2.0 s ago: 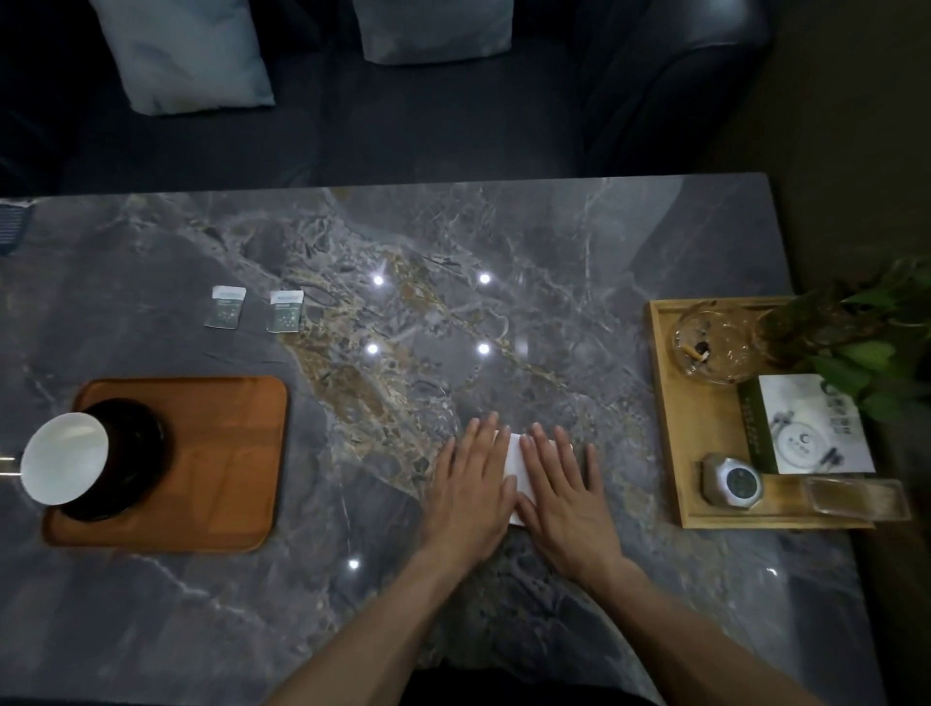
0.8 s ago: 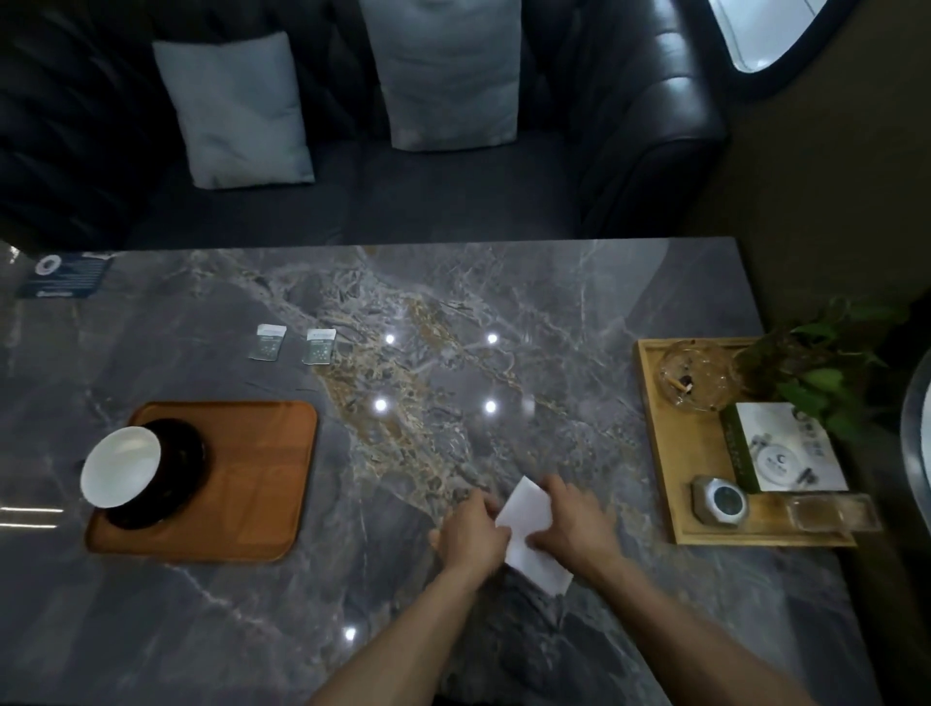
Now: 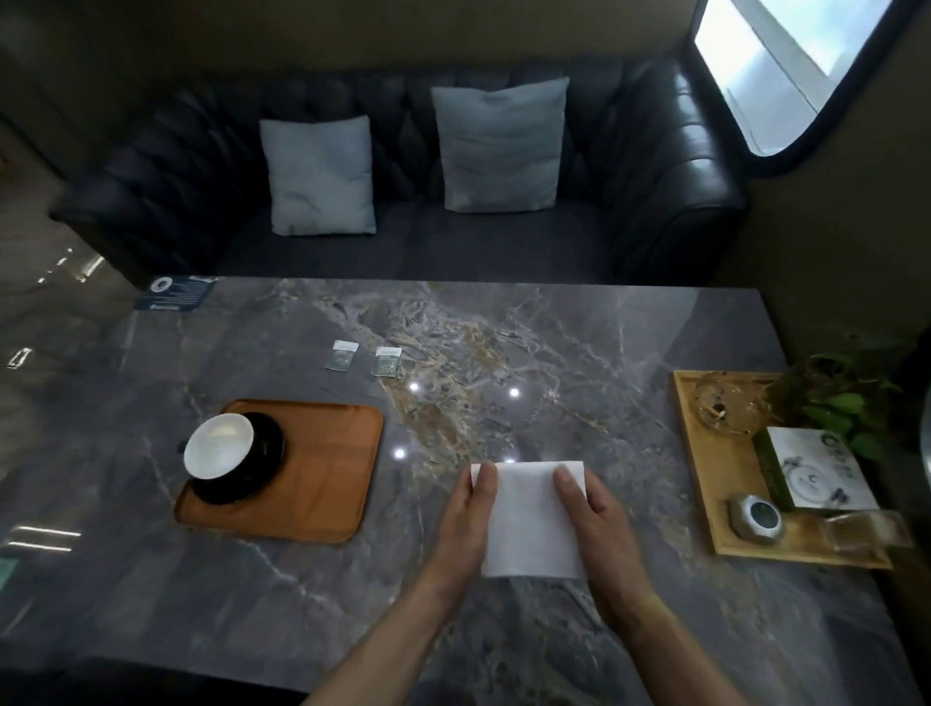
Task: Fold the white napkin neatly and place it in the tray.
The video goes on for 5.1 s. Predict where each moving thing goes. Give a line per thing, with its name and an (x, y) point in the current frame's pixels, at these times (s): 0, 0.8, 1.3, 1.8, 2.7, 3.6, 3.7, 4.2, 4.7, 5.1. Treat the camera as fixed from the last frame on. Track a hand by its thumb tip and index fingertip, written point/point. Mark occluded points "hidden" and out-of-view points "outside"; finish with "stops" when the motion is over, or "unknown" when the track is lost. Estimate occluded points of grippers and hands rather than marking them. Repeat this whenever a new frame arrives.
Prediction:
white folded napkin: (529, 520) (316, 502) (296, 523) (306, 518) (330, 495) stops
left hand: (491, 462)/(507, 477) (272, 444)/(283, 472) (258, 477)/(265, 495) (271, 476)/(280, 486) (300, 506)/(299, 464) (294, 518)/(304, 498) (294, 517)/(304, 497) (310, 506)/(324, 469) stops
right hand: (555, 474)/(537, 475) (350, 453)/(341, 473) (341, 478)/(323, 500) (328, 486)/(328, 514) (337, 507)/(355, 478) (340, 532)/(341, 508) (342, 535)/(342, 510) (332, 497)/(351, 463) (334, 510)/(347, 465) (328, 509)/(347, 468)

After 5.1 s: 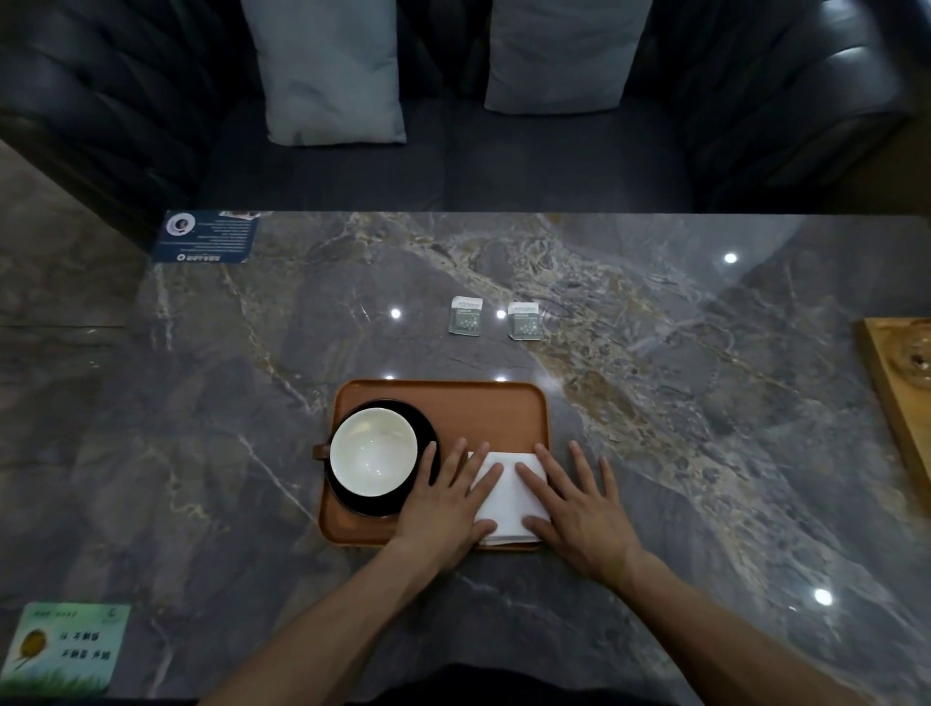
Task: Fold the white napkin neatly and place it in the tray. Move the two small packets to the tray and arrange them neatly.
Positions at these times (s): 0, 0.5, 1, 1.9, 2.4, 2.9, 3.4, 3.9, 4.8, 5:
small clear packet with white top: (465, 316) (465, 316) (465, 316) (466, 318) (456, 334) (464, 375) (478, 417) (485, 414) stops
small clear packet with white top: (524, 322) (524, 322) (524, 322) (531, 328) (550, 352) (536, 390) (524, 425) (520, 418) stops
left hand: (496, 512)/(498, 454) (478, 389)/(476, 382) (448, 320)/(443, 291) (462, 321)/(458, 304) (455, 338)/(451, 329) (460, 371)/(458, 367) (476, 408)/(479, 402) (484, 401)/(485, 390) (483, 417)/(482, 384) (480, 418)/(485, 386)
right hand: (525, 513)/(524, 460) (529, 407)/(533, 395) (529, 334)/(526, 303) (531, 332)/(538, 317) (553, 356)/(560, 352) (540, 389)/(544, 377) (530, 418)/(526, 408) (527, 414)/(526, 391) (518, 430)/(517, 391) (520, 433)/(517, 392)

